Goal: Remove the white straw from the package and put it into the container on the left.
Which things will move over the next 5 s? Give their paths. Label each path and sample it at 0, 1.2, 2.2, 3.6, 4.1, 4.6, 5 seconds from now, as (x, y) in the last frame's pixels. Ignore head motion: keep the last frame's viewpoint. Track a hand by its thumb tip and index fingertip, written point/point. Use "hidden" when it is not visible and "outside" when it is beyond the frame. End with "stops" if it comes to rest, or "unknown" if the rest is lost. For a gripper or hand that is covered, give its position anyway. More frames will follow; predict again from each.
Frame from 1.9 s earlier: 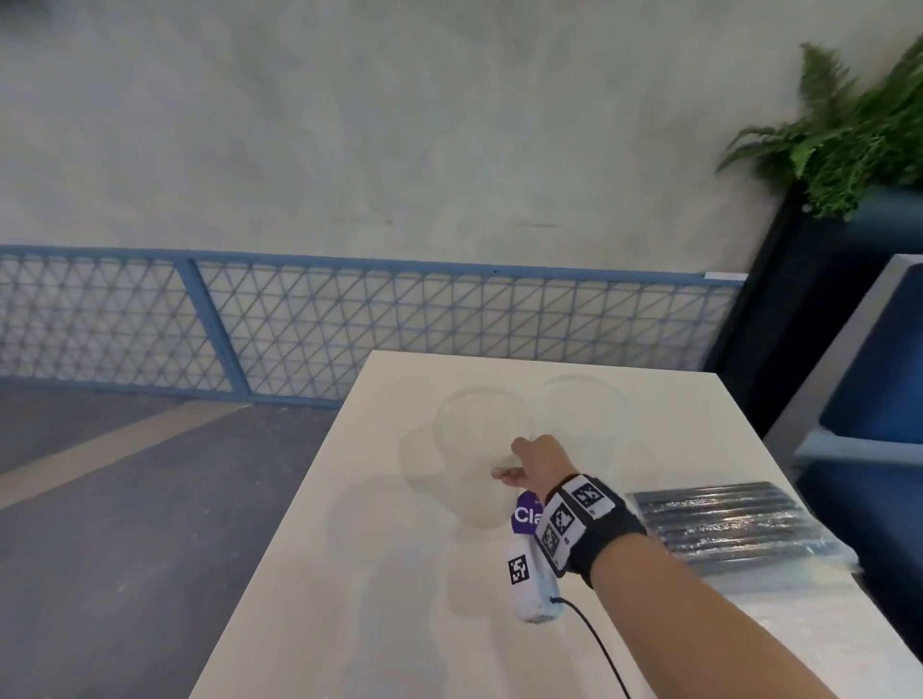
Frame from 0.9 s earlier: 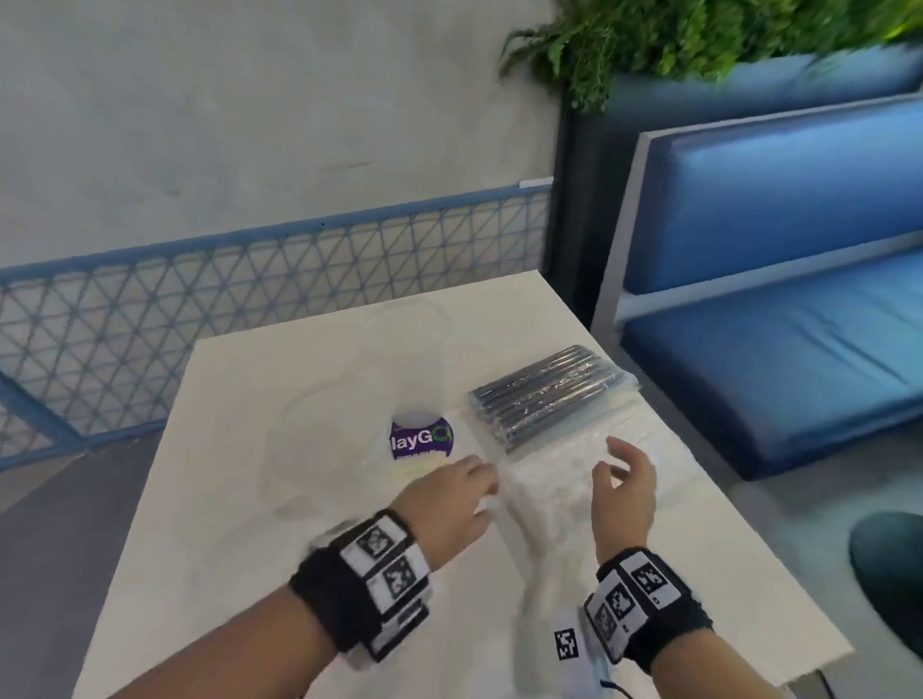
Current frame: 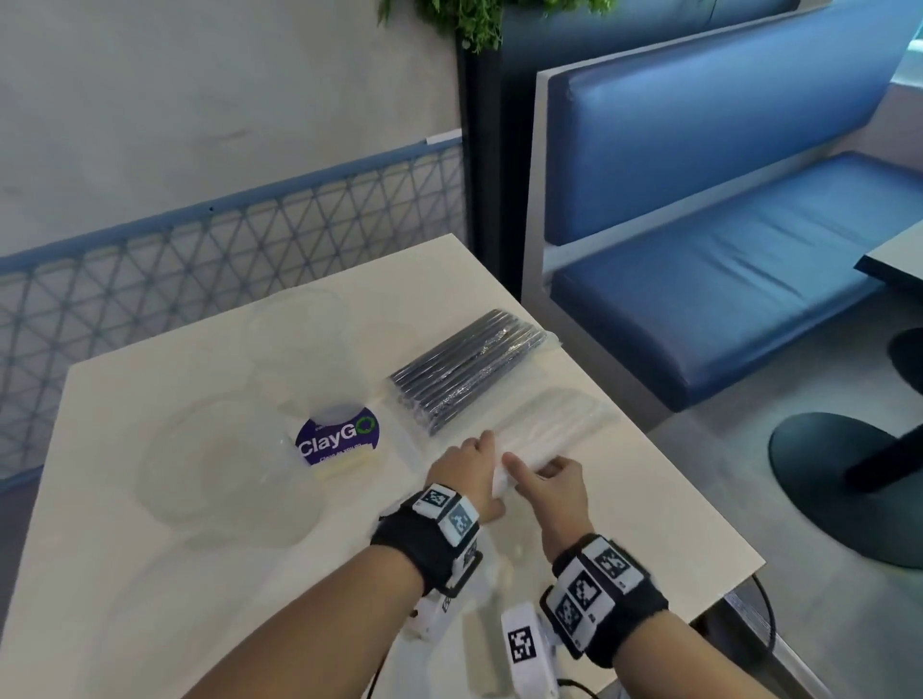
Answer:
clear plastic package of white straws: (537, 440) (263, 609) (202, 653) (109, 649) (143, 633) (159, 605) (135, 595)
bunch of white wrapped straws: hidden hidden hidden hidden hidden (96, 579) (119, 545)
left hand: (497, 501)/(487, 435) (261, 612)/(242, 559) (195, 629)/(171, 601) (157, 676)/(101, 630) (191, 659)/(160, 611) (191, 622)/(147, 603) (170, 594)/(113, 559)
right hand: (502, 456)/(534, 460) (308, 476)/(309, 489) (225, 555)/(232, 542) (98, 641)/(29, 609) (85, 657)/(78, 610) (55, 550)/(27, 509) (57, 554)/(92, 494)

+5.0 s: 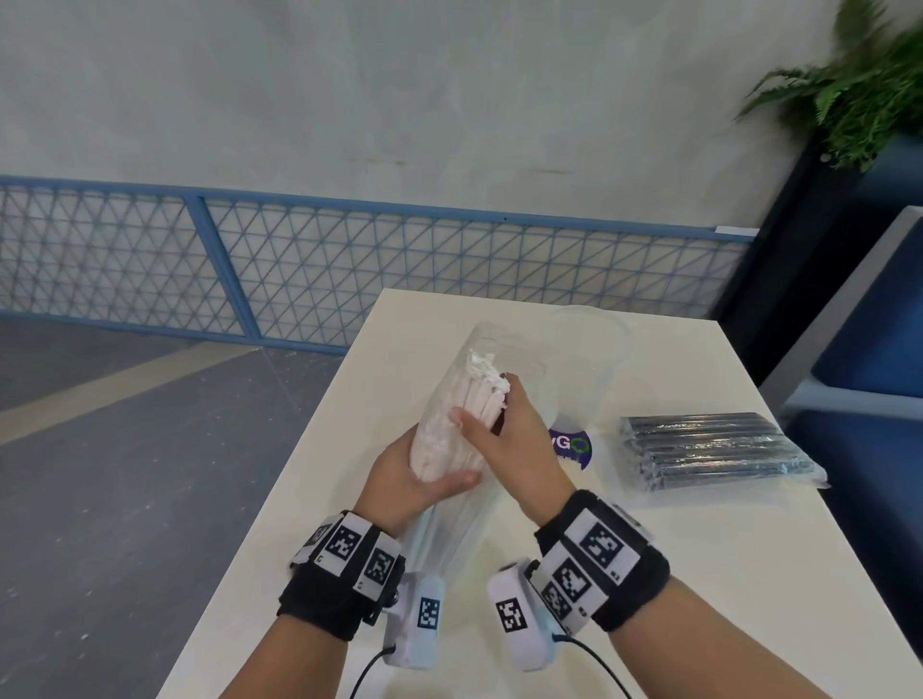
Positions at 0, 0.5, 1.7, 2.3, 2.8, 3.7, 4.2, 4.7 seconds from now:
clear plastic package of white straws: (459, 464) (456, 459) (445, 454) (433, 445) (407, 429) (407, 427) (417, 460) (424, 481)
bunch of white wrapped straws: (469, 425) (491, 386) (516, 325) (614, 241) (702, 212) (511, 384) stops
left hand: (478, 478)/(457, 432) (476, 466)/(455, 436) (468, 453)/(444, 437) (429, 436)/(417, 435) (400, 410)/(386, 412) (402, 414)/(393, 415) (418, 484)/(412, 434) (427, 540)/(431, 473)
right hand: (450, 409)/(472, 383) (492, 318)/(500, 317) (451, 362)/(461, 354) (537, 269)/(539, 275) (602, 248)/(614, 250) (506, 339)/(541, 313) (413, 484)/(470, 380) (411, 522)/(457, 446)

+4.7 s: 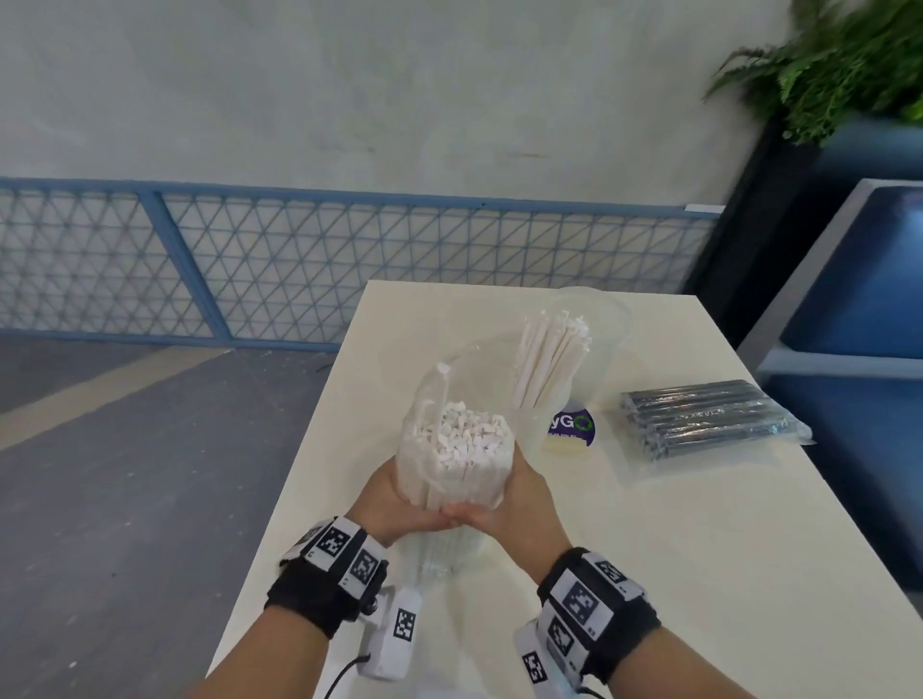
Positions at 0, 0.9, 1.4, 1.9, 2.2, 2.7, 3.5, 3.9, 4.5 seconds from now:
clear plastic package of white straws: (451, 468) (429, 453) (422, 443) (421, 443) (425, 448) (432, 431) (441, 427) (435, 422) (435, 421)
bunch of white wrapped straws: hidden hidden hidden hidden hidden (467, 404) (484, 383) (483, 372) (499, 353)
left hand: (464, 525)/(457, 461) (446, 474)/(423, 428) (441, 464)/(416, 391) (440, 458)/(414, 392) (446, 451)/(420, 393) (448, 447)/(422, 387) (458, 446)/(430, 394) (451, 441)/(423, 390) (450, 436)/(425, 392)
right hand: (443, 510)/(479, 431) (454, 415)/(475, 369) (442, 436)/(458, 381) (439, 445)/(453, 385) (434, 437)/(450, 400) (481, 353)/(484, 346) (497, 328)/(500, 330) (488, 316)/(488, 321) (461, 372)/(470, 359)

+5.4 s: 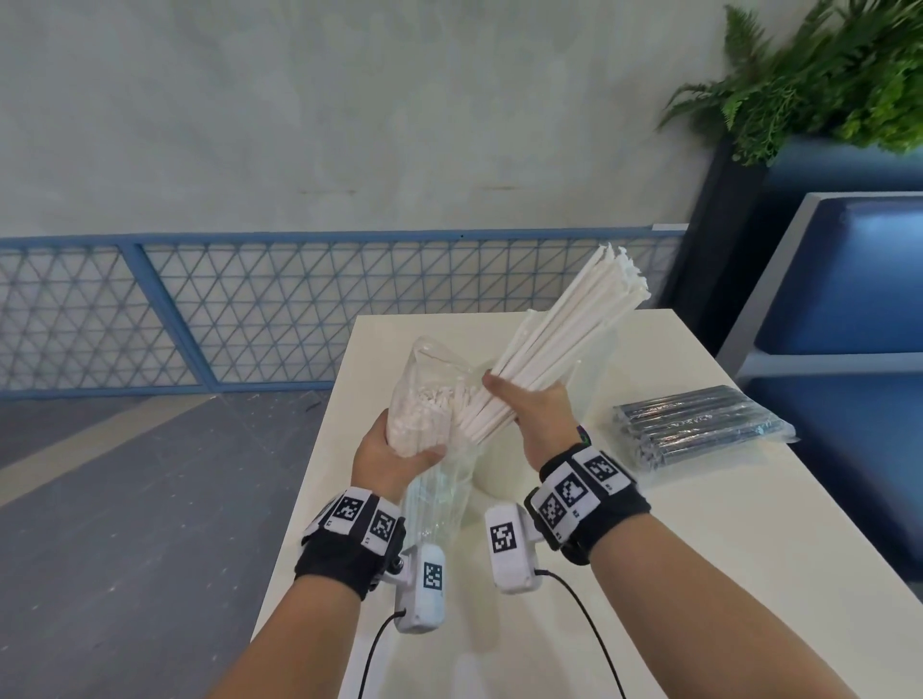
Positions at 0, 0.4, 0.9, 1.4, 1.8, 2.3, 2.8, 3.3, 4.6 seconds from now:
clear plastic package of white straws: (433, 447) (423, 437) (428, 438) (429, 440) (430, 440) (423, 450) (423, 466) (431, 461) (425, 452)
bunch of white wrapped straws: (551, 343) (586, 330) (636, 243) (527, 374) (520, 380) (520, 380) (520, 380) (520, 380) hidden
bunch of white wrapped straws: hidden hidden hidden hidden hidden hidden hidden (464, 425) (487, 377)
left hand: (445, 446)/(418, 416) (432, 438)/(402, 411) (431, 428)/(406, 405) (435, 433)/(406, 406) (434, 434)/(407, 407) (435, 449)/(406, 415) (445, 448)/(410, 417) (443, 460)/(413, 417) (438, 451)/(411, 412)
right hand: (472, 367)/(502, 371) (533, 337)/(535, 338) (567, 274)/(579, 274) (511, 350)/(536, 332) (526, 333)/(542, 313) (436, 426)/(440, 380) (429, 440)/(437, 405) (445, 406)/(463, 390) (453, 367)/(465, 362)

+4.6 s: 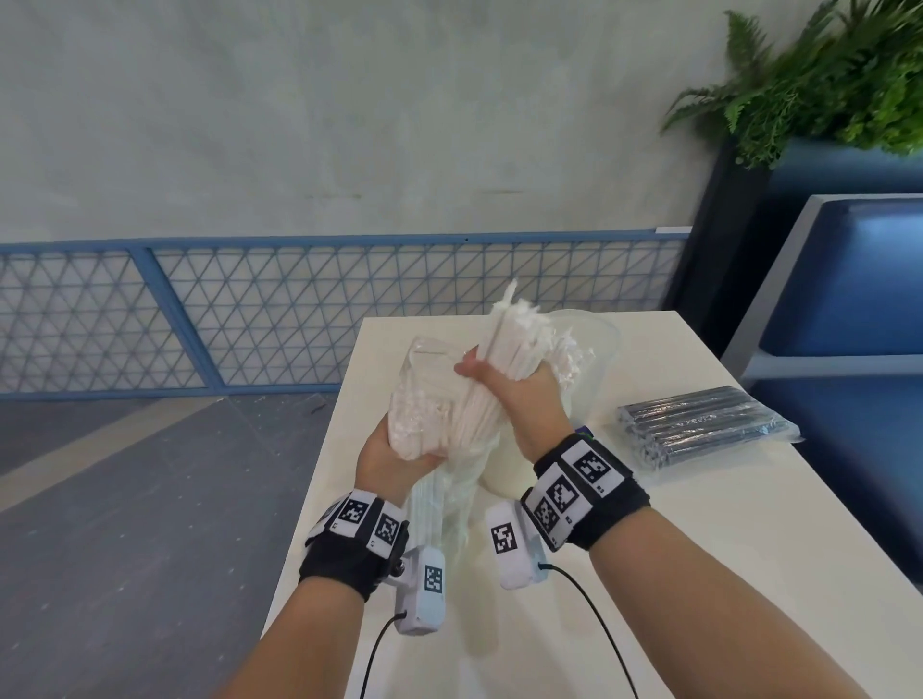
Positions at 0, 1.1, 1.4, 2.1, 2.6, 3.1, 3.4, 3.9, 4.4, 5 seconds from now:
clear plastic package of white straws: (433, 450) (424, 441) (427, 445) (426, 448) (426, 448) (427, 459) (429, 463) (431, 475) (432, 476) (432, 457)
bunch of white wrapped straws: (495, 375) (524, 366) (510, 382) (509, 369) (500, 363) stops
bunch of white wrapped straws: hidden hidden hidden hidden hidden hidden hidden hidden (458, 446) (505, 391)
left hand: (446, 448)/(419, 411) (426, 439)/(397, 412) (427, 442)/(397, 415) (429, 448)/(397, 419) (430, 449)/(400, 420) (440, 459)/(411, 427) (441, 460)/(414, 426) (453, 471)/(424, 424) (455, 471)/(433, 431) (444, 456)/(424, 429)
right hand: (461, 365)/(472, 361) (519, 324)/(555, 282) (488, 348)/(485, 334) (522, 372)/(531, 350) (517, 336)/(534, 307) (464, 405)/(459, 391) (457, 438)/(442, 411) (421, 467)/(433, 420) (424, 449)/(435, 434) (512, 331)/(516, 340)

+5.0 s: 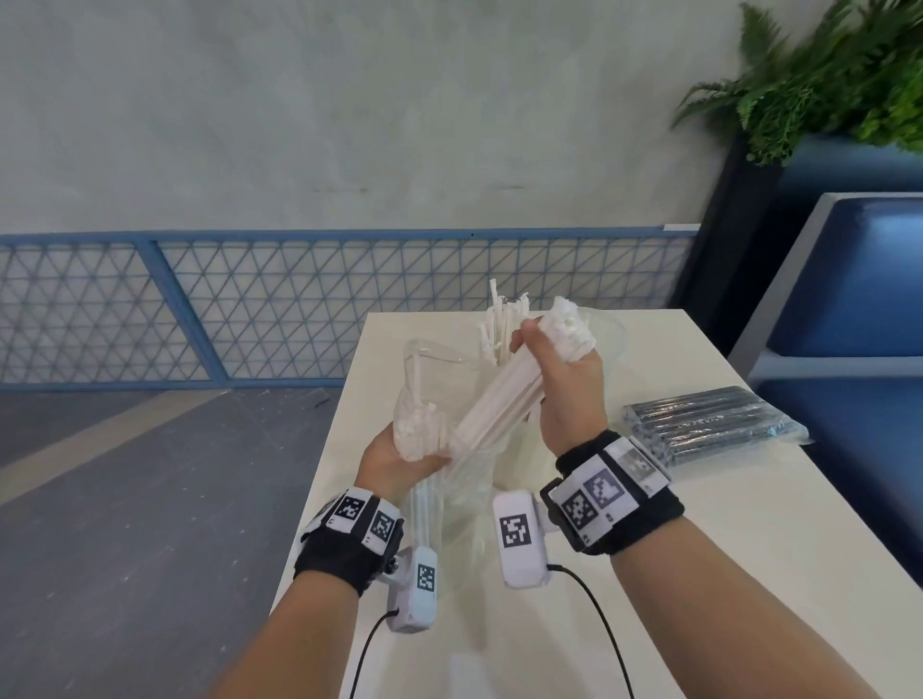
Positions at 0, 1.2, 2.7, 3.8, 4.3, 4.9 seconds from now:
clear plastic package of white straws: (437, 454) (432, 441) (436, 461) (438, 495) (445, 490) (465, 491)
bunch of white wrapped straws: (512, 389) (553, 343) (523, 376) stops
bunch of white wrapped straws: hidden hidden hidden (439, 466) (458, 461) (470, 469)
left hand: (449, 453)/(429, 427) (431, 427)/(405, 411) (442, 457)/(420, 429) (472, 512)/(413, 392) (431, 437)/(452, 445) (431, 433)/(453, 457)
right hand: (520, 328)/(524, 338) (539, 303)/(565, 293) (472, 411)/(469, 394) (413, 479)/(420, 448) (430, 442)/(435, 418) (448, 453)/(455, 445)

